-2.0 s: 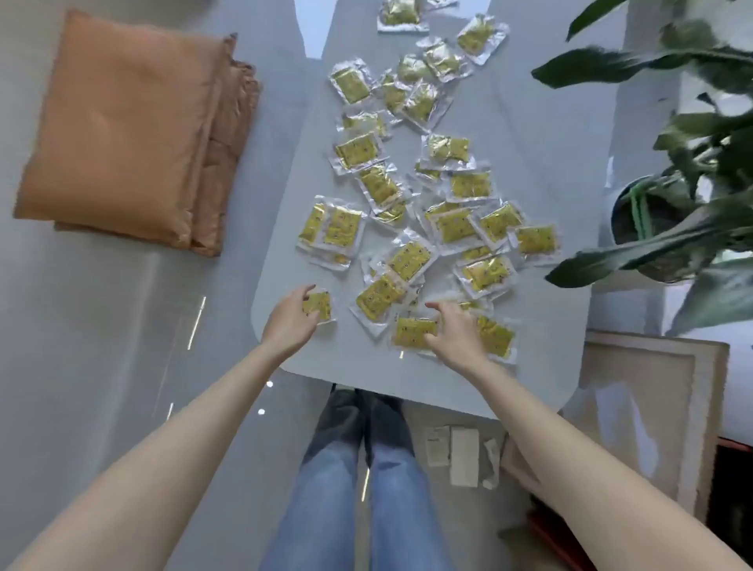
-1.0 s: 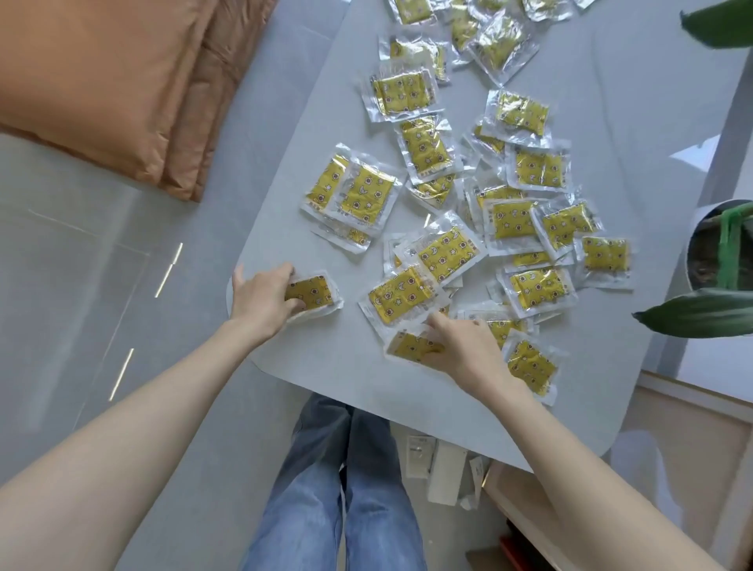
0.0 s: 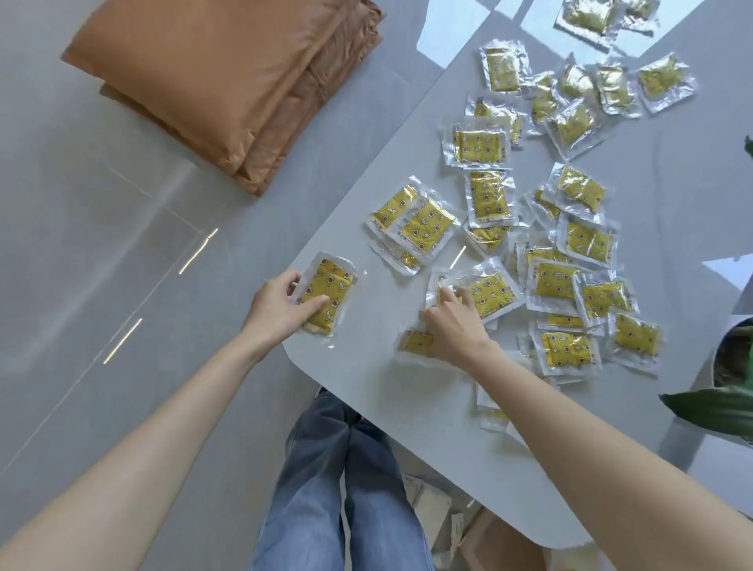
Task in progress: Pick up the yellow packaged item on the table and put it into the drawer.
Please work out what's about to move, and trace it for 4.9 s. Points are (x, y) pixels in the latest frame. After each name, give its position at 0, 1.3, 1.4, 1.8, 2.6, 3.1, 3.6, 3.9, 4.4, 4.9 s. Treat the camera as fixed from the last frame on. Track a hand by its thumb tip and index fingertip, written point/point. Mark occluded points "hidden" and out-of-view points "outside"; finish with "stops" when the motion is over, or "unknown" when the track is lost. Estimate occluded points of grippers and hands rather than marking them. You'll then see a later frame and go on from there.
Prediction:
white drawer with gray wood bottom: hidden (453, 122) (453, 122) (453, 122) (453, 122) (435, 130) (431, 103) (403, 82) (407, 69) (407, 69)
yellow packet in clear wrapper: (327, 292) outside outside outside (470, 19) (492, 80) (457, 52) (418, 26) (376, 77) (399, 131)
yellow packet in clear wrapper: (449, 292) outside outside outside (456, 82) (478, 129) (446, 108) (414, 85) (363, 127) (381, 180)
left hand: (327, 295)/(315, 292) outside outside outside outside/(410, 20) (438, 99)/(441, 114) (414, 72)/(412, 80) (387, 26)/(381, 57) outside (385, 118)/(389, 119)
right hand: (433, 334)/(432, 328) outside outside outside outside/(467, 87) (494, 69)/(488, 127) (452, 58)/(452, 92) (415, 40)/(420, 54) (363, 91)/(366, 99) (383, 149)/(383, 162)

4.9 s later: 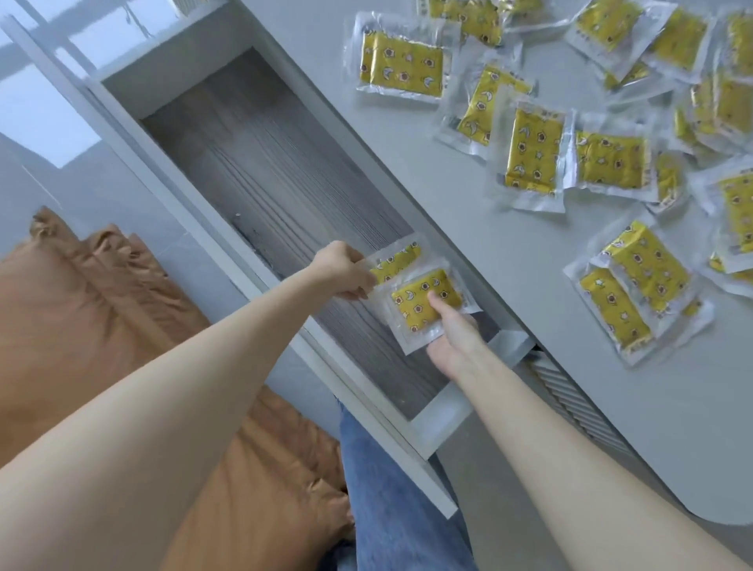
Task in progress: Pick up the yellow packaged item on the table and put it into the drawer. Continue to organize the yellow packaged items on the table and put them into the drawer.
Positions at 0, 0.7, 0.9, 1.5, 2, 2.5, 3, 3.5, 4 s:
yellow packet in clear wrapper: (395, 261) (404, 265) (403, 265) (412, 279) (419, 292) stops
yellow packet in clear wrapper: (426, 299) (438, 316) (444, 309) (460, 325) (462, 327) (474, 349) stops
left hand: (372, 280)/(371, 273) (359, 285)/(396, 252) (353, 283)/(402, 254) (374, 309)/(416, 279) (364, 292)/(398, 243) unknown
right hand: (421, 294)/(422, 294) (428, 342)/(457, 296) (407, 353)/(402, 298) (425, 355)/(428, 316) (450, 343)/(439, 324) unknown

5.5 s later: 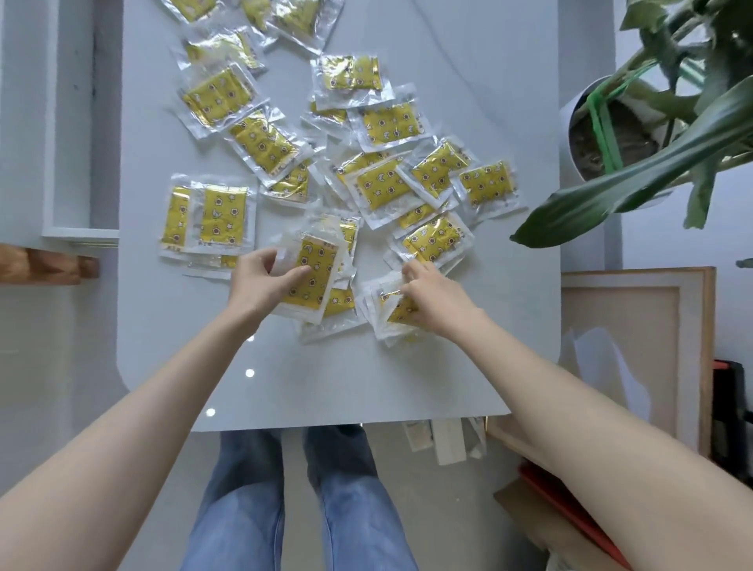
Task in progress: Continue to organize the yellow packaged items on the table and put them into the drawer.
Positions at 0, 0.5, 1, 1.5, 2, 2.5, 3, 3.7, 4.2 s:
yellow packet in clear wrapper: (312, 271) (302, 282) (220, 268) outside outside outside outside (141, 104) (163, 111)
small bunch of yellow packets: (402, 306) (398, 302) (359, 314) outside outside outside outside (165, 177) (164, 161)
left hand: (312, 268)/(299, 272) (303, 279)/(298, 273) (211, 258)/(210, 256) outside outside outside outside (141, 87)/(152, 91) (154, 109)/(175, 93)
right hand: (419, 308)/(414, 300) (409, 315)/(402, 306) (347, 303)/(388, 266) outside/(1, 319) outside outside outside (156, 175)/(165, 187) (166, 169)/(180, 188)

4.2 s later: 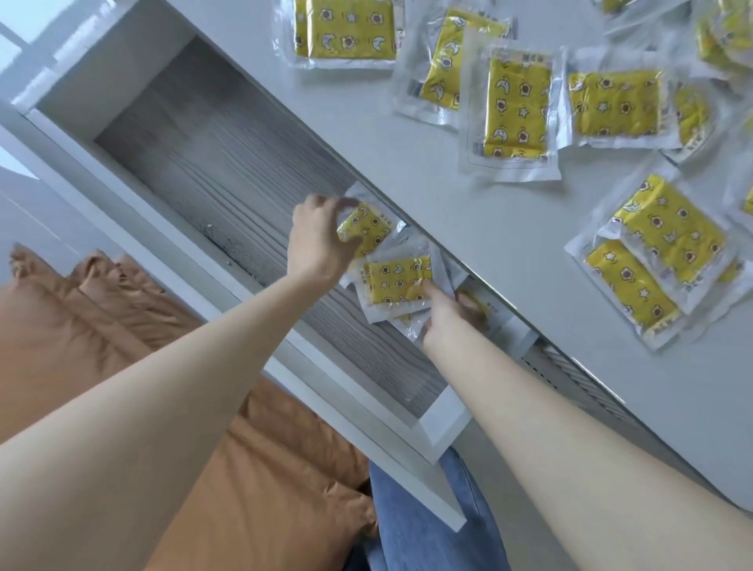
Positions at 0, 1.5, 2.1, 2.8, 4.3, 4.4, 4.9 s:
yellow packet in clear wrapper: (364, 228) (355, 231) (353, 230) (359, 244) stops
left hand: (360, 236)/(356, 198) (332, 214)/(316, 201) (340, 235)/(319, 213) (261, 406)/(266, 274) unknown
right hand: (418, 282)/(435, 289) (428, 298)/(443, 296) (384, 313)/(398, 255) (568, 534)/(490, 413) unknown

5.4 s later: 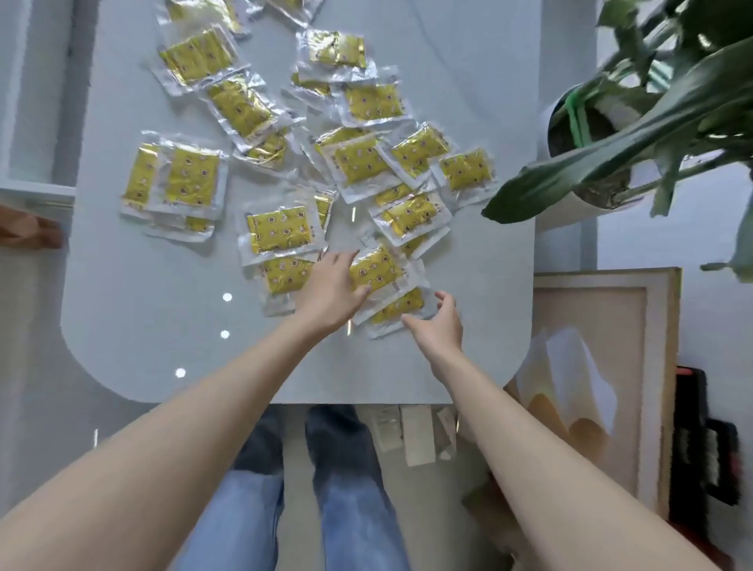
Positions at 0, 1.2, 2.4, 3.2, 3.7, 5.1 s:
yellow packet in clear wrapper: (375, 271) (286, 239) (286, 231) outside hidden outside
yellow packet in clear wrapper: (400, 305) (397, 292) (374, 257) (87, 239) hidden outside
left hand: (370, 282)/(354, 245) (283, 243)/(271, 245) (294, 231)/(278, 203) outside unknown
right hand: (404, 314)/(434, 292) (406, 288)/(412, 287) (377, 244)/(376, 239) (51, 209)/(55, 201) unknown

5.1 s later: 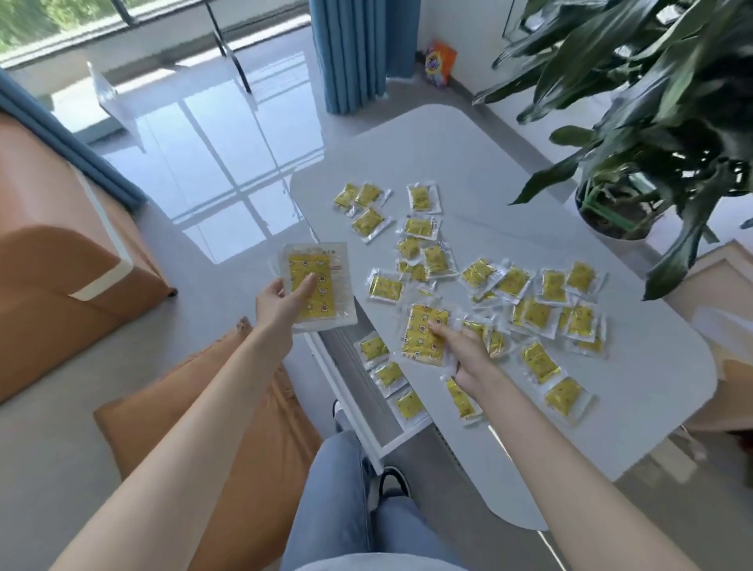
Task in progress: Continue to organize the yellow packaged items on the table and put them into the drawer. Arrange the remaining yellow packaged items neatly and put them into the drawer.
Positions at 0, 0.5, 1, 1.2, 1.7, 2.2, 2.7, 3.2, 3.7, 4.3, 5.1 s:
yellow packet in clear wrapper: (313, 285) (348, 283) (346, 314) (344, 329) (357, 327) (369, 316) (373, 321) (368, 323) stops
yellow packet in clear wrapper: (425, 332) (421, 316) (388, 353) (377, 370) (380, 363) (385, 350) (383, 347) (381, 348) stops
yellow packet in clear wrapper: (433, 324) (433, 324) (433, 324) (433, 324) (433, 324) (433, 324) (433, 324) (433, 324) (433, 324) (432, 322) (450, 319)
left hand: (315, 273)/(308, 276) (357, 273)/(355, 274) (353, 306)/(353, 312) (352, 326)/(349, 332) (358, 327)/(361, 333) (361, 317)/(366, 319) (363, 324)/(365, 305) (347, 333)/(371, 322) (350, 329)/(368, 321) (375, 298)/(389, 287) (383, 307)/(408, 271)
right hand: (425, 326)/(430, 329) (421, 303)/(424, 306) (388, 332)/(386, 341) (378, 358)/(377, 359) (379, 360)/(384, 359) (378, 351)/(382, 346) (376, 349)/(377, 360) (361, 352)/(373, 337) (358, 344)/(366, 337) (400, 319)/(411, 314) (417, 318)/(445, 317)

